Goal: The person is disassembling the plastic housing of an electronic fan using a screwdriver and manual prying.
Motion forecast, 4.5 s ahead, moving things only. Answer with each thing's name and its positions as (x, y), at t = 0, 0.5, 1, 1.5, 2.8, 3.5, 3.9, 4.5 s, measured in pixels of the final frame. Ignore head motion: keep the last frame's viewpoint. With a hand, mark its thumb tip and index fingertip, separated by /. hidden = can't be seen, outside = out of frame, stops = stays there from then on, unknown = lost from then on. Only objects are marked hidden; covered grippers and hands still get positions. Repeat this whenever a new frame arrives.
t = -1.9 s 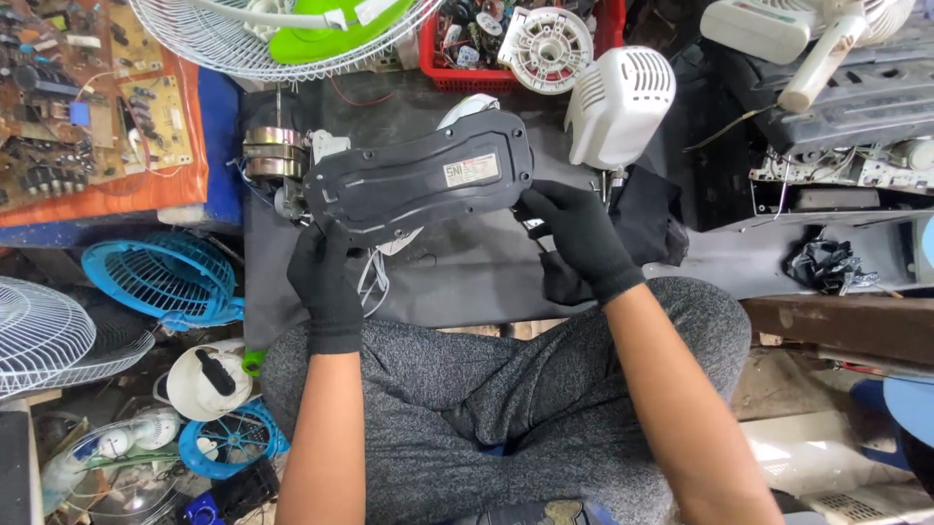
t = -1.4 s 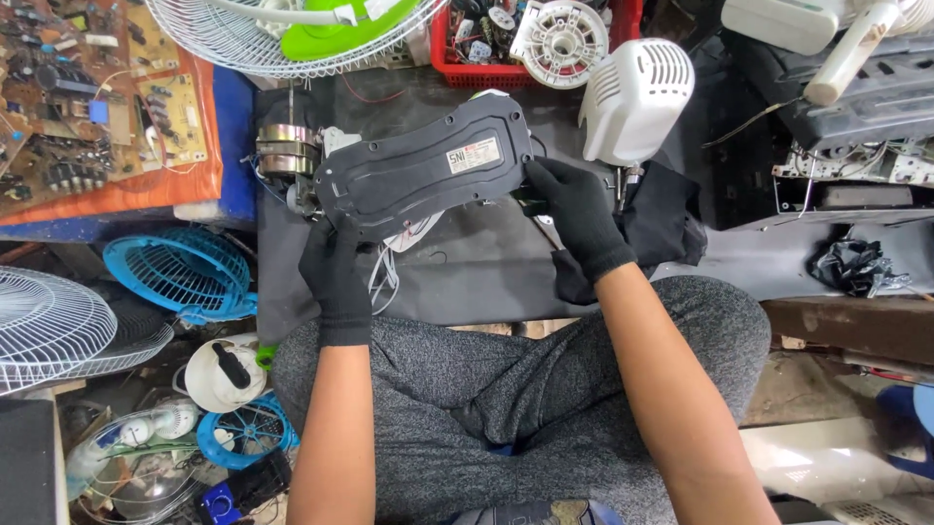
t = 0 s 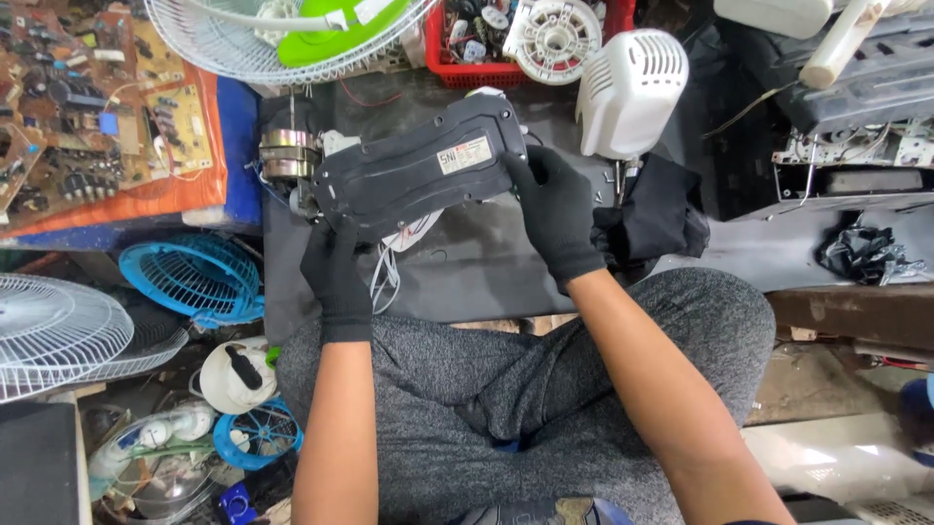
dark gray plastic base plate with label: (420, 171) (417, 169) (418, 172) (418, 168) (409, 172) (406, 189) (473, 212) (387, 198)
left hand: (346, 217)/(337, 216) (349, 217)/(338, 213) (348, 217)/(341, 216) (347, 217)/(342, 215) (358, 225)/(333, 214) (344, 231)/(317, 226) (422, 267)/(420, 269) (337, 258)/(322, 261)
right hand: (505, 157)/(520, 159) (507, 155)/(523, 148) (518, 171)/(524, 162) (515, 157)/(528, 154) (520, 149)/(519, 143) (490, 177)/(494, 165) (506, 182)/(515, 171) (492, 195)/(489, 176)

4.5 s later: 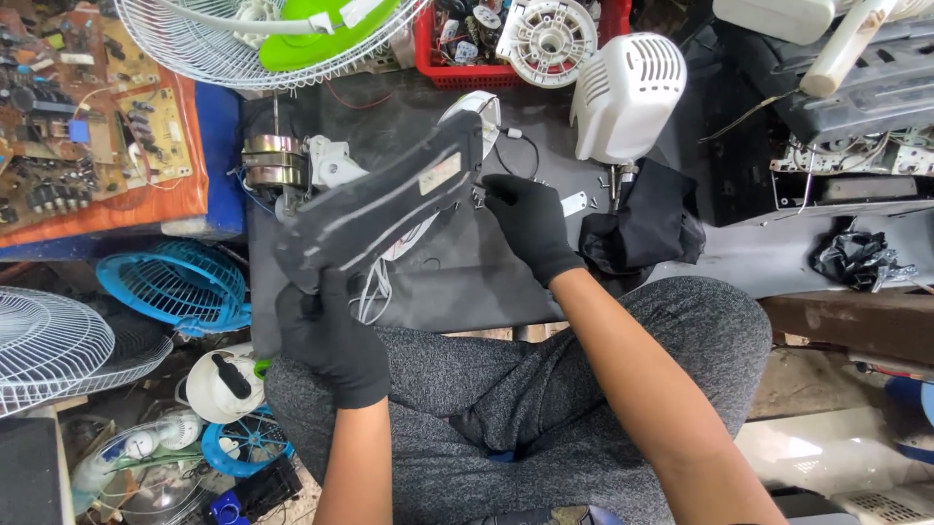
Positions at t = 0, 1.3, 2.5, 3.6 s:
dark gray plastic base plate with label: (382, 203) (456, 184) (590, 89) (494, 135)
left hand: (332, 266)/(315, 269) (391, 262)/(388, 272) (394, 226)/(371, 198) (392, 231)/(377, 201)
right hand: (490, 199)/(487, 179) (525, 160)/(518, 167) (621, 117)/(619, 123) (588, 137)/(577, 140)

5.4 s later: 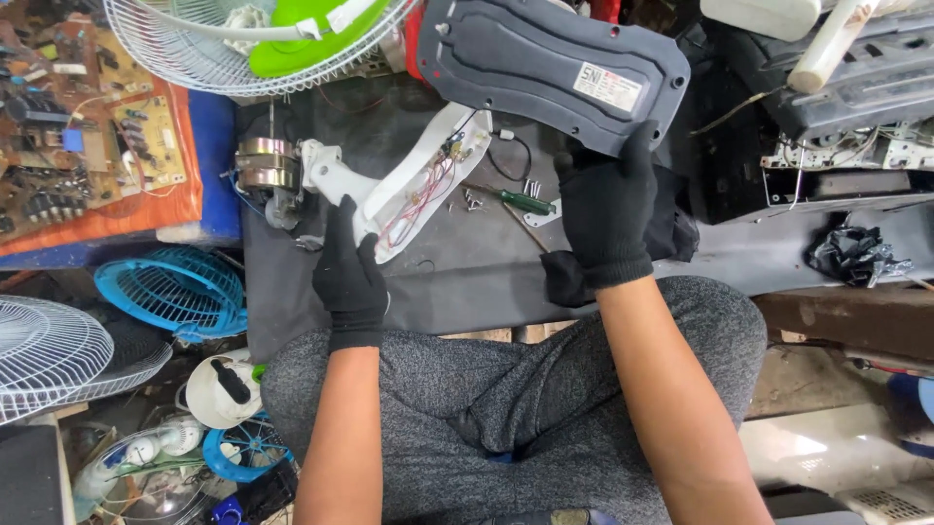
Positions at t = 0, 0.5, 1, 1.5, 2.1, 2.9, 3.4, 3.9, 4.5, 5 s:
dark gray plastic base plate with label: (552, 66) (551, 64) (513, 96) (556, 73) (481, 133) (417, 161) (387, 154) (413, 161) stops
left hand: (372, 235)/(350, 201) (357, 239)/(344, 206) (358, 240)/(343, 209) (371, 237)/(346, 210) (376, 242)/(345, 215) (374, 257)/(375, 256) (355, 250)/(360, 244) (365, 254)/(376, 253) (366, 260)/(374, 258) (368, 249)/(379, 249)
right hand: (626, 135)/(621, 115) (600, 113)/(600, 110) (561, 124)/(569, 110) (604, 115)/(613, 105) (576, 146)/(577, 133) (522, 150)/(508, 148) (477, 227)/(480, 226) (480, 221)/(485, 219) (484, 211)/(482, 208) (474, 220)/(476, 218)

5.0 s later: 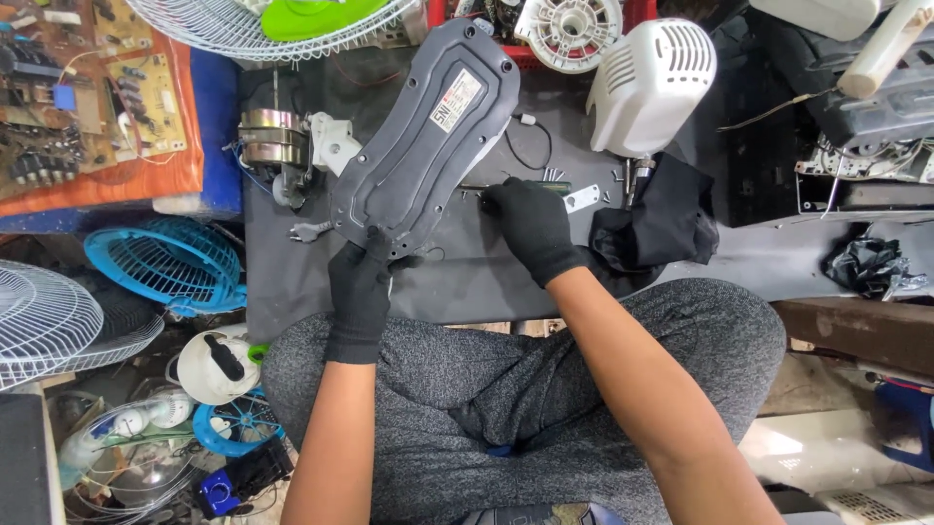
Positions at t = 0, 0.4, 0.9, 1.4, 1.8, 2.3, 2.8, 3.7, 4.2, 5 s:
dark gray plastic base plate with label: (429, 139) (427, 138) (428, 137) (430, 136) (430, 139) (430, 141) (430, 135) (442, 149) (444, 149) (451, 154)
left hand: (375, 228)/(386, 228) (376, 226)/(388, 226) (375, 229)/(388, 231) (373, 237)/(384, 238) (379, 236)/(388, 240) (385, 228)/(393, 245) (377, 230)/(384, 233) (390, 228)/(398, 244) (397, 226)/(402, 233) (397, 229)/(405, 231)
right hand: (487, 203)/(489, 201) (488, 210)/(493, 203) (485, 166)/(477, 176) (440, 201)/(442, 201) (436, 204)/(442, 199) (439, 206)/(443, 202) (488, 164)/(479, 169) (476, 204)/(480, 202) (485, 200)/(485, 198) (490, 201)/(495, 199)

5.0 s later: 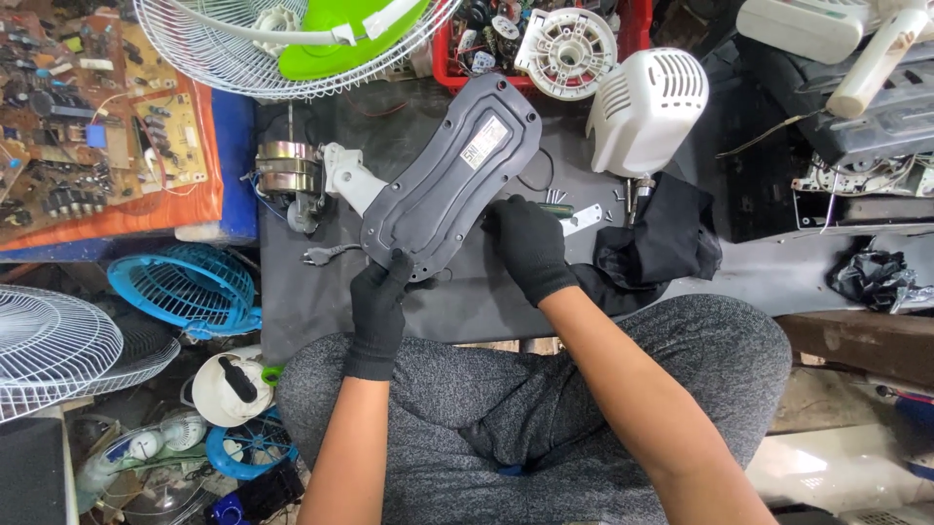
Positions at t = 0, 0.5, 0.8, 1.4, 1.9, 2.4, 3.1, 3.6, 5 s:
dark gray plastic base plate with label: (452, 176) (455, 181) (455, 181) (454, 180) (477, 197) (500, 213) (498, 220) stops
left hand: (401, 249)/(409, 251) (407, 250)/(410, 249) (404, 254)/(408, 253) (404, 251)/(411, 256) (423, 262)/(427, 270) (450, 274)/(449, 278) (460, 274)/(460, 275) (448, 275)/(447, 278) (451, 281)/(452, 287)
right hand: (491, 220)/(496, 218) (490, 228)/(491, 226) (490, 229)/(491, 226) (525, 197)/(519, 190) (469, 227)/(466, 220) (469, 234)/(466, 225) (455, 246)/(460, 232) (454, 224)/(453, 214) (460, 228)/(462, 205)

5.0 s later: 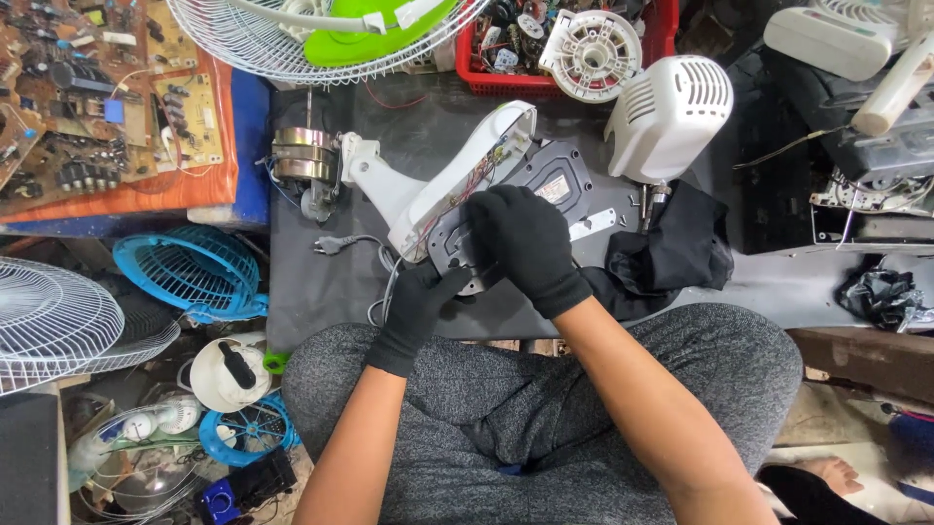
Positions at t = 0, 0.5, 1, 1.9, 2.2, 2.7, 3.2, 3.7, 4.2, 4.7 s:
dark gray plastic base plate with label: (509, 216) (507, 221) (512, 215) (513, 217) (510, 213) (489, 176) (467, 162) (472, 170) stops
left hand: (463, 276)/(463, 282) (465, 275)/(464, 277) (461, 269)/(463, 269) (460, 274)/(461, 274) (457, 271)/(458, 272) (432, 247)/(435, 253) (410, 232)/(417, 254) (418, 241)/(413, 261) (426, 239)/(420, 253) (425, 237)/(423, 244)
right hand: (475, 224)/(478, 201) (476, 208)/(470, 201) (470, 207)/(474, 202) (476, 205)/(485, 199) (474, 209)/(478, 202) (573, 165)/(569, 157) (500, 218)/(493, 211) (504, 215)/(512, 219) (508, 213)/(513, 218) (497, 225)/(500, 226)

